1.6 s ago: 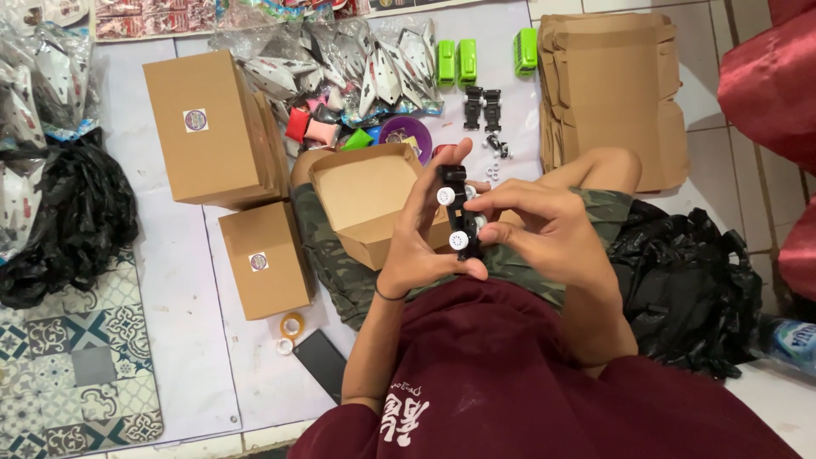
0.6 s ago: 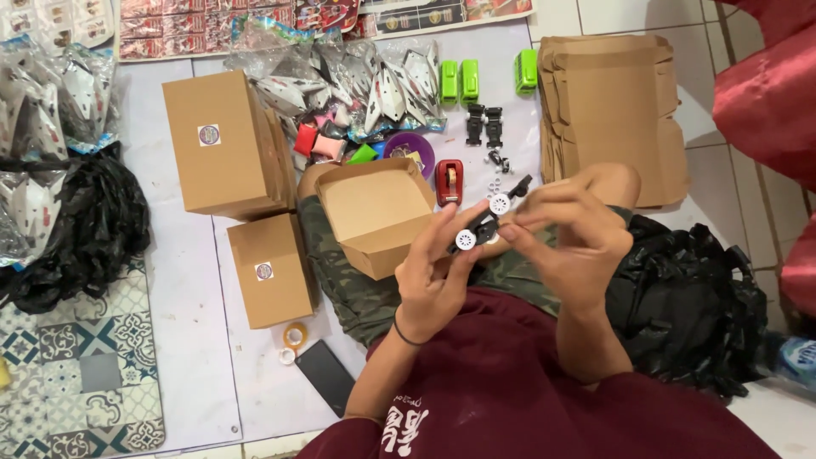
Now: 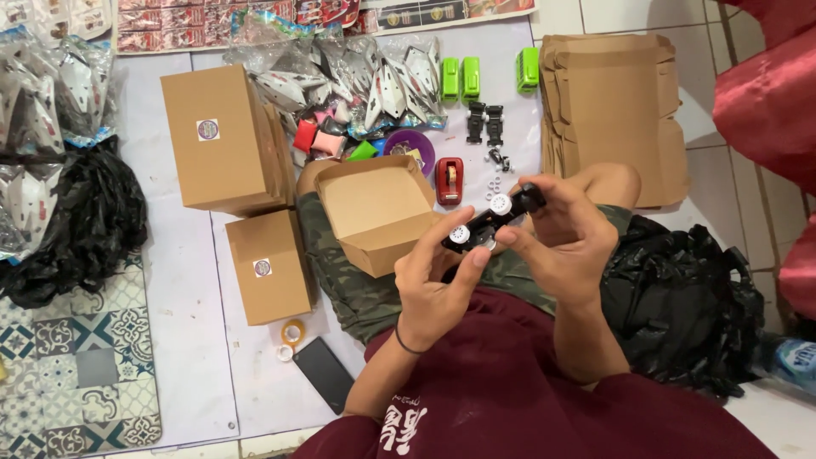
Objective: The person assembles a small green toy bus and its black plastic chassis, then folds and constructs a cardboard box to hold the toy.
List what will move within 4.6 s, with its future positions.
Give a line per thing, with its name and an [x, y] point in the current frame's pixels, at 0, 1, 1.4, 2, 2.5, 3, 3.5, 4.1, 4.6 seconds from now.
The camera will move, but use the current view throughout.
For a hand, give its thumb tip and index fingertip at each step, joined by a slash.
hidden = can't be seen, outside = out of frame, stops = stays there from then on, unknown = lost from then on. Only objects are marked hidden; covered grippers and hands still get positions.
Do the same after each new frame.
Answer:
black toy chassis with white wheels: [491, 221] [475, 217] [479, 215] [475, 210] [489, 184] [475, 173] [478, 174] [469, 172] [472, 171]
left hand: [482, 249]/[463, 208] [463, 232]/[453, 216] [468, 234]/[454, 222] [467, 221]/[454, 211] [466, 214]/[461, 204] [459, 208]/[456, 210] stops
right hand: [494, 230]/[526, 173] [486, 213]/[490, 197] [484, 230]/[493, 196] [483, 221]/[492, 183] [507, 193]/[520, 163] [473, 215]/[484, 195] [473, 211]/[484, 200] [470, 217]/[483, 192] [464, 208]/[476, 183]

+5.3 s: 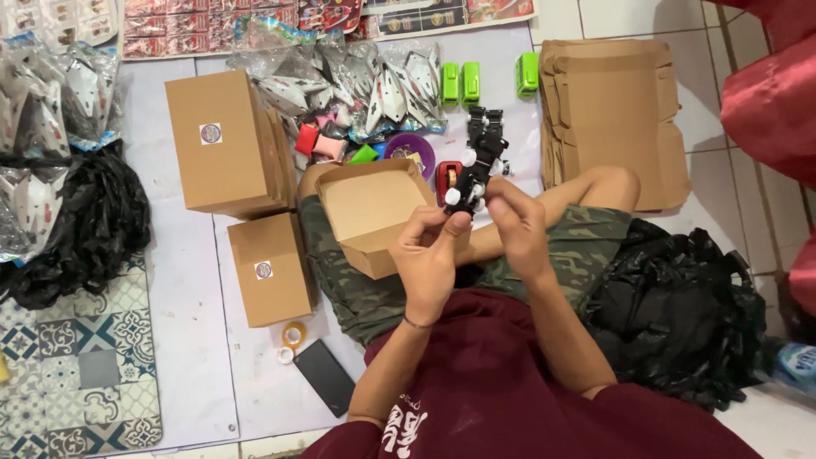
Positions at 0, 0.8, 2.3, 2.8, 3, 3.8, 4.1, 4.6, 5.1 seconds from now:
black toy chassis with white wheels: [474, 176] [514, 194] [504, 179] [495, 178] [487, 174] [488, 179] [497, 185] [547, 204] [536, 234]
left hand: [466, 214]/[458, 221] [493, 218]/[496, 223] [486, 219]/[468, 186] [477, 217]/[454, 181] [474, 218]/[428, 187] [478, 214]/[425, 190] [485, 218]/[437, 194] [530, 230]/[504, 201] [551, 288]/[548, 185]
right hand: [494, 197]/[477, 204] [517, 201]/[489, 209] [502, 204]/[501, 224] [497, 201]/[486, 214] [478, 213]/[483, 195] [500, 195]/[494, 219] [514, 197]/[502, 215] [568, 201]/[562, 199] [553, 209]/[543, 234]

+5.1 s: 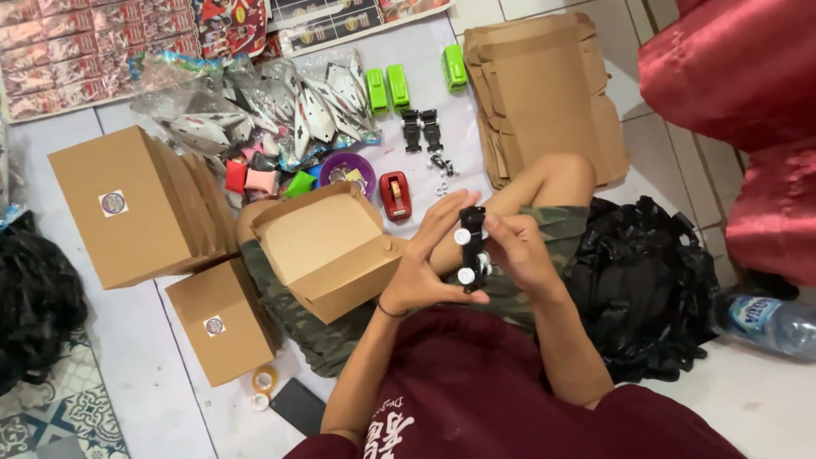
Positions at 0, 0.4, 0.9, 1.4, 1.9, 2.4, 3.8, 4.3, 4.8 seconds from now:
black toy chassis with white wheels: [472, 249] [445, 250] [395, 236] [362, 228] [382, 216] [396, 258] [428, 249] [427, 277] [434, 303]
green toy bus body: [454, 66] [454, 66] [462, 73] [442, 72] [485, 155] [439, 261] [438, 283] [450, 290] [446, 306]
left hand: [491, 307]/[472, 200] [470, 300]/[440, 200] [426, 278]/[387, 199] [355, 267]/[371, 198] [323, 223]/[405, 196] [346, 258]/[432, 240] [400, 300]/[440, 238] [443, 343]/[440, 230] [465, 331]/[409, 240]
right hand: [488, 216]/[482, 243] [457, 225]/[459, 244] [464, 89]/[477, 80] [452, 94]/[466, 61] [500, 189]/[506, 140] [467, 273]/[460, 223] [471, 275]/[451, 263] [472, 280]/[456, 286] [522, 347]/[478, 316]

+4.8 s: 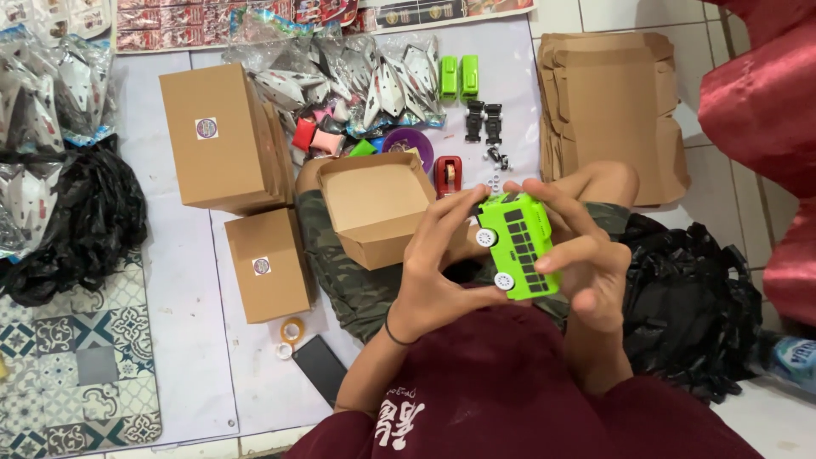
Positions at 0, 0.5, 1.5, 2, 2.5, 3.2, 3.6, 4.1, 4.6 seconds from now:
black toy chassis with white wheels: [495, 256] [501, 264] [500, 254] hidden hidden hidden [495, 220] [474, 248] [419, 186]
green toy bus body: [518, 246] [521, 242] [532, 236] [493, 241] [495, 246] [472, 229] [486, 224] [466, 241] [414, 186]
left hand: [516, 293]/[481, 195] [524, 276]/[487, 204] [521, 254]/[501, 201] [505, 273]/[479, 203] [506, 270]/[490, 220] [473, 240]/[448, 194] [483, 239]/[468, 188] [436, 232]/[440, 204] [377, 175]/[397, 145]
right hand: [581, 300]/[537, 273] [513, 273]/[543, 195] [498, 270]/[554, 213] [510, 288]/[513, 196] [499, 271]/[494, 212] [455, 266]/[471, 217] [464, 256]/[499, 216] [507, 245]/[452, 163] [493, 279]/[453, 260]

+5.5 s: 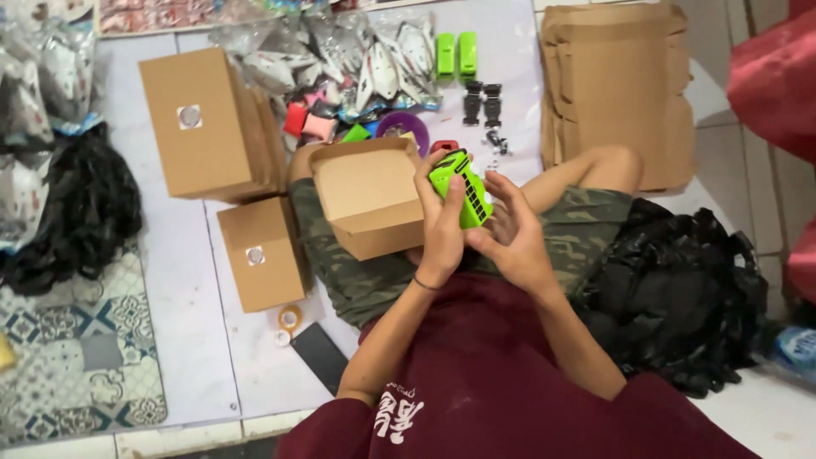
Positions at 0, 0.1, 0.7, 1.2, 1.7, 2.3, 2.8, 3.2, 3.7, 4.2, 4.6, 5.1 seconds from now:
green toy bus body: [460, 191] [447, 194] [439, 195] [403, 207] [357, 266] [358, 270] [360, 262] stops
open folded cardboard box: [370, 198] [370, 198] [366, 196] [387, 210] [353, 231] [343, 236] [342, 229] stops
flat cardboard box blank: [620, 97] [620, 97] [620, 97] [620, 97] [620, 97] [620, 97] [620, 97] [620, 97] [633, 69] [649, 55] [703, 8] [612, 29]
left hand: [451, 179]/[437, 152] [441, 188]/[420, 161] [363, 210]/[308, 197] [341, 286]/[322, 241] [322, 320]/[299, 265] [323, 305]/[280, 293] [499, 233]/[478, 191] [560, 172]/[549, 157] [561, 174]/[550, 153] [561, 177]/[552, 156] [559, 176]/[553, 156] [614, 169]/[583, 77]
right hand: [460, 235]/[489, 174] [455, 227]/[476, 172] [430, 227]/[433, 193] [400, 228]/[403, 209] [350, 289]/[369, 275] [366, 284]/[383, 271] [519, 175]/[519, 161] [571, 134]/[593, 115] [581, 113]/[596, 109] [629, 96]/[635, 87] outside [665, 39]/[652, 24]

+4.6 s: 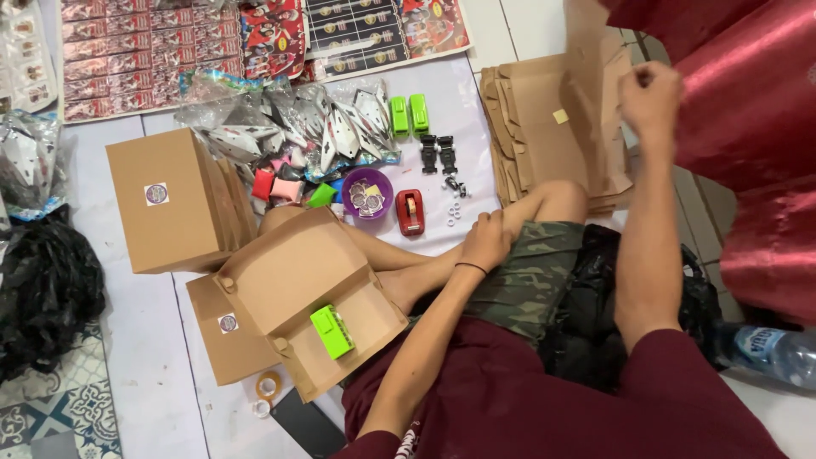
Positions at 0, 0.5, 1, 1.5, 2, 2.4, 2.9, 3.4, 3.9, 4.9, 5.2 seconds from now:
flat cardboard box blank: [595, 89] [514, 126] [454, 292] [469, 306] [462, 322] [453, 337] [443, 331] [411, 327] [449, 265] [447, 253] [450, 222]
left hand: [506, 232]/[498, 214] [539, 240]/[498, 170] [415, 288]/[413, 234] [380, 305]/[434, 238] [450, 355]/[422, 233] [408, 302]/[407, 228] [411, 299]/[418, 247] [399, 293]/[408, 239] [286, 293]/[370, 222] [318, 279]/[336, 224] [356, 261]/[329, 204]
right hand: [631, 77]/[627, 76] [561, 130]/[550, 117] [446, 227]/[475, 188] [461, 194]/[466, 184] [461, 202]/[465, 168] [429, 249]/[429, 251] [386, 297]/[376, 245] [406, 235]/[404, 213] [491, 166]/[500, 144] [503, 173]/[509, 145] [533, 148]/[542, 116]

